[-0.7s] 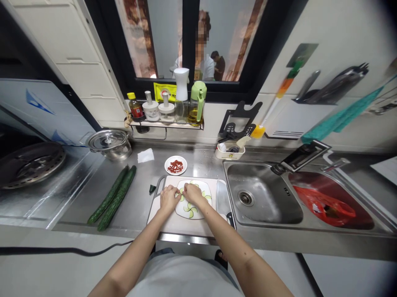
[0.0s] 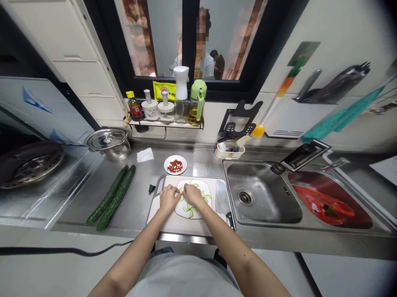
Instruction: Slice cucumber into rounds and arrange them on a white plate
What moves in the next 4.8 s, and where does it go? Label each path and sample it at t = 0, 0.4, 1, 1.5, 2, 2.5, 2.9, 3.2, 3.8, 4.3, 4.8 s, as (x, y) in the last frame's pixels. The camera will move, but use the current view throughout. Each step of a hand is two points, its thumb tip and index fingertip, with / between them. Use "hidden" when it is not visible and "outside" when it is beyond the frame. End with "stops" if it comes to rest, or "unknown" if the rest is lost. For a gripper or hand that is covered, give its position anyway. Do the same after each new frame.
left hand: (179, 194)/(179, 193) (179, 193)/(178, 192) (180, 193)/(180, 191) (180, 193)/(180, 191) (180, 194)/(180, 191) (180, 194)/(179, 191) (181, 193)/(179, 191) (180, 193)/(179, 191) (176, 195)/(180, 194) (168, 194)/(169, 190) (170, 166)/(171, 166)
right hand: (185, 191)/(185, 190) (185, 191)/(184, 190) (185, 191)/(185, 191) (185, 193)/(185, 193) (185, 194)/(185, 193) (188, 193)/(187, 192) (184, 191)/(186, 191) (184, 192)/(186, 191) (187, 192)/(186, 194) (193, 182)/(192, 184) (201, 193)/(199, 196)

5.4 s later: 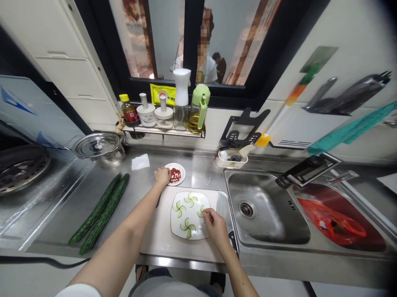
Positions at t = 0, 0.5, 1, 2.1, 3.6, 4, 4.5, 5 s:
small red chili piece: hidden hidden (168, 176) (173, 177) (182, 181) (189, 186) (189, 197) (190, 199)
left hand: (172, 170)/(169, 174) (169, 174)/(169, 174) (169, 177)/(170, 177) (173, 177)/(172, 175) (181, 182)/(182, 178) (186, 188)/(188, 182) (185, 196)/(188, 193) (187, 197)/(189, 196)
right hand: (205, 212)/(203, 215) (204, 211)/(202, 215) (202, 211)/(200, 214) (176, 179)/(175, 176) (185, 183)/(183, 183) (188, 189)/(186, 189) (194, 197)/(194, 199) (193, 198)/(192, 200)

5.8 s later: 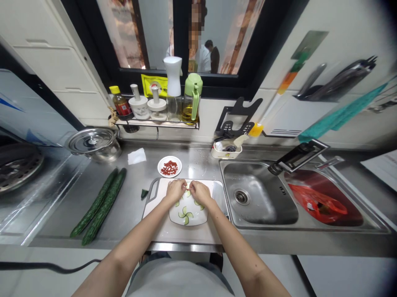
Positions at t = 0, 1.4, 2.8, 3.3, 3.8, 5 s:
small red chili piece: hidden hidden hidden hidden (165, 168) (182, 178)
left hand: (183, 187)/(186, 186) (161, 169)/(161, 169) (165, 165)/(164, 167) (166, 173)/(167, 173) (166, 166)/(165, 169) (181, 175)/(180, 176)
right hand: (192, 187)/(191, 188) (199, 196)/(198, 198) (197, 199)/(195, 202) (198, 200)/(197, 203) (197, 200)/(196, 203) (193, 185)/(191, 186)

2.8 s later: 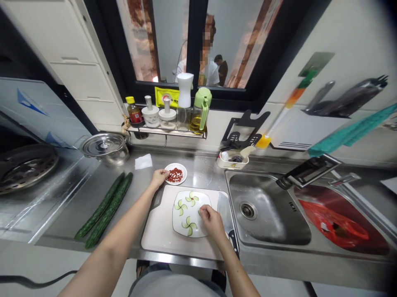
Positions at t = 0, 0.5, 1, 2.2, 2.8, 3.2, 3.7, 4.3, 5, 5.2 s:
small red chili piece: hidden hidden (170, 175) (188, 187) (199, 201) (199, 205) (202, 208) (204, 213) stops
left hand: (170, 172)/(169, 174) (171, 180)/(171, 181) (171, 173)/(170, 176) (187, 184)/(186, 184) (199, 204)/(197, 195) (200, 207)/(199, 198) (196, 204)/(196, 197) (200, 210)/(201, 208) stops
right hand: (201, 210)/(199, 212) (202, 210)/(201, 214) (202, 210)/(200, 214) (198, 194)/(196, 195) (201, 203)/(199, 202) (202, 208)/(200, 208) (205, 208)/(204, 209) (208, 213)/(206, 214) stops

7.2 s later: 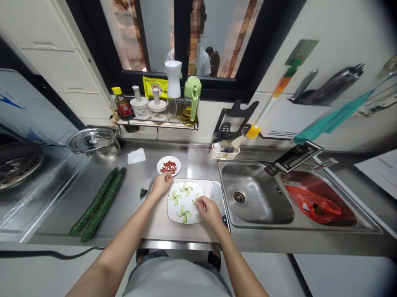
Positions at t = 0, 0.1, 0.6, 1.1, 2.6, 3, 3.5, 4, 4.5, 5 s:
small red chili piece: hidden hidden hidden hidden (182, 190) (184, 196) (185, 199) (183, 212) stops
left hand: (172, 179)/(171, 178) (165, 174)/(165, 172) (162, 167)/(162, 167) (163, 166)/(163, 168) (182, 190)/(179, 188) (185, 196)/(182, 194) (185, 199)/(183, 197) (179, 211)/(181, 210) (182, 211)/(182, 211) (182, 211)/(181, 214)
right hand: (198, 202)/(197, 206) (198, 201)/(198, 206) (200, 202)/(199, 207) (202, 206)/(201, 210) (189, 193)/(187, 193) (187, 196)/(185, 194) (189, 199)/(187, 200) (187, 211)/(187, 213) stops

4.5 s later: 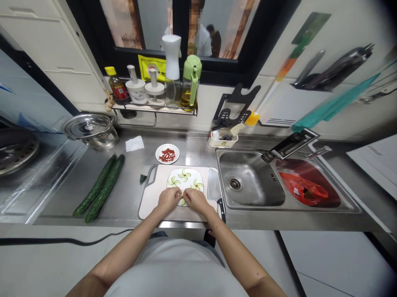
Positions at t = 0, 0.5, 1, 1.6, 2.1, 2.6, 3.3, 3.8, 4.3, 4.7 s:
left hand: (182, 195)/(181, 195) (181, 195)/(181, 197) (182, 194)/(181, 197) (181, 194)/(180, 197) (174, 183)/(174, 183) (158, 160)/(157, 159) (163, 157)/(164, 157) stops
right hand: (185, 195)/(185, 197) (185, 195)/(185, 198) (186, 194)/(185, 196) (186, 193)/(186, 196) (191, 190)/(190, 192) (194, 189)/(193, 192) stops

